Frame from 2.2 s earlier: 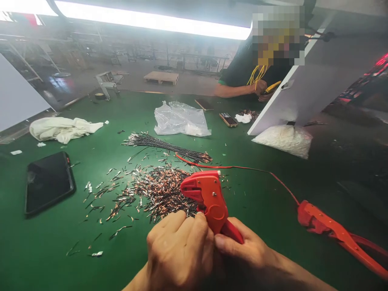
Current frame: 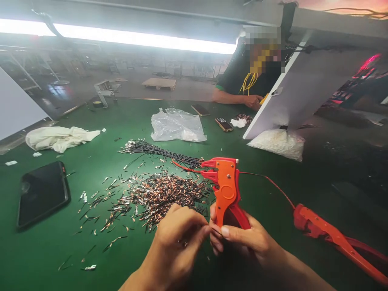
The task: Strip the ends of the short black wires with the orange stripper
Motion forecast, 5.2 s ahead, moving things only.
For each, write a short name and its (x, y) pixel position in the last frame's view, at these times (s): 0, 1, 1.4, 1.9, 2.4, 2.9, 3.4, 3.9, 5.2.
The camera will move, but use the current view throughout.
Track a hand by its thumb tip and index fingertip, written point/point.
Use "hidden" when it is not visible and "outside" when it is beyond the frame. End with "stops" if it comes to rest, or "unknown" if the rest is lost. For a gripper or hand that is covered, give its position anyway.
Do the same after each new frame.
orange and red wire stripper: (227, 193) (220, 223) (220, 222) (224, 220) (221, 218) (220, 220) (226, 224) (219, 221) (217, 222)
short black wire: (212, 230) (174, 202) (175, 202) (177, 199) (180, 198) (180, 199) (180, 203) (177, 201) (177, 200)
left hand: (203, 223)/(208, 234) (180, 196)/(171, 209) (182, 198)/(174, 209) (181, 191)/(174, 209) (180, 190)/(175, 214) (180, 195)/(173, 214) (182, 193)/(172, 218) (178, 193)/(169, 213) (178, 195)/(170, 211)
right hand: (222, 229)/(213, 219) (226, 267)/(212, 264) (223, 265)/(215, 267) (221, 259)/(217, 271) (220, 246)/(214, 266) (220, 248)/(210, 273) (223, 257)/(216, 277) (219, 256)/(213, 277) (216, 259)/(210, 275)

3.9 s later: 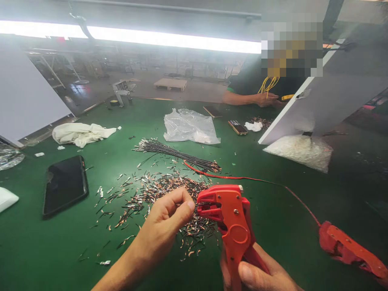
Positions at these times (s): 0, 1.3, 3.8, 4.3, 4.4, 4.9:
orange and red wire stripper: (238, 232) (236, 233) (236, 236) (235, 237) stops
short black wire: (196, 206) (196, 205) (189, 207) (193, 214) (191, 216) (193, 211)
left hand: (197, 198)/(187, 218) (196, 200)/(187, 216) (200, 201)/(187, 217) (198, 210)/(184, 223) (198, 212)/(182, 223) (197, 204)/(182, 225)
right hand: (242, 273)/outside (238, 275)/(229, 290) (232, 276)/outside unknown

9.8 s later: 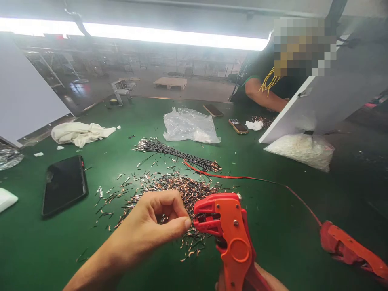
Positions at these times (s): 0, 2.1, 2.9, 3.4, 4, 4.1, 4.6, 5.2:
orange and red wire stripper: (238, 247) (244, 222) (244, 219) (244, 227) (244, 228) (244, 232) stops
short black wire: (192, 222) (192, 205) (197, 198) (197, 199) (202, 202) (204, 203) (204, 207) (201, 207)
left hand: (190, 222)/(179, 231) (191, 200)/(185, 211) (188, 199)/(196, 206) (187, 200)/(194, 204) (193, 203)/(200, 210) (193, 205)/(202, 212) (190, 207)/(201, 214) (190, 205)/(198, 214)
right hand: outside/(212, 272) (253, 263)/(227, 269) (249, 256)/(223, 232) (247, 275)/(228, 269) (253, 283)/(229, 276) (255, 290)/(231, 280) (251, 290)/(239, 284) (246, 270)/(233, 282)

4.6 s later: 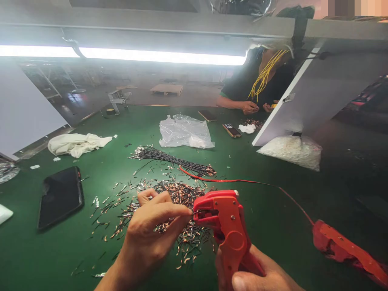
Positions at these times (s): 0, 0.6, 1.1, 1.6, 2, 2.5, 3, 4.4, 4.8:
orange and red wire stripper: (235, 239) (237, 237) (235, 237) (231, 235) (229, 238) (231, 245) (223, 238) (224, 215) (224, 215)
short black wire: (195, 213) (192, 213) (190, 216) (189, 216) (189, 220) (188, 226) (189, 219) (220, 231) (217, 235)
left hand: (182, 213)/(192, 220) (182, 211)/(189, 220) (181, 213)/(188, 223) (181, 214)/(186, 224) (183, 215)/(183, 230) (185, 220)/(181, 239) (184, 215)/(183, 231) (205, 233)/(215, 240) (205, 235)/(212, 245)
right hand: (237, 290)/(230, 286) (235, 272)/(227, 286) (226, 263)/outside (225, 257)/outside (225, 263)/outside (230, 278)/outside (226, 265)/outside (234, 237)/(229, 235) (231, 234)/(222, 238)

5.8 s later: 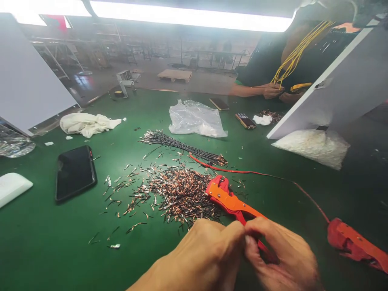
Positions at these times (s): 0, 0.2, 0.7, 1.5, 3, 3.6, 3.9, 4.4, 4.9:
orange and red wire stripper: (233, 204) (233, 204) (233, 204) (233, 204) (252, 196) (248, 201) (269, 196) (243, 219) (246, 224)
short black wire: (232, 222) (231, 220) (229, 213) (234, 218) (257, 249) (272, 279) (250, 249) (224, 213) (223, 218)
left hand: (232, 257)/(243, 262) (236, 253)/(238, 257) (220, 224)/(226, 235) (222, 223)/(230, 229) (236, 250)/(247, 259) (265, 271)/(246, 285) (263, 278)/(257, 289) (221, 214)/(227, 227) (221, 220)/(227, 227)
right hand: (249, 233)/(246, 241) (251, 235)/(247, 243) (250, 224)/(239, 223) (247, 219)/(241, 224) (240, 224)/(231, 196) (258, 267)/(226, 218) (280, 251)/(248, 205) (267, 261)/(234, 257) (268, 266)/(247, 278)

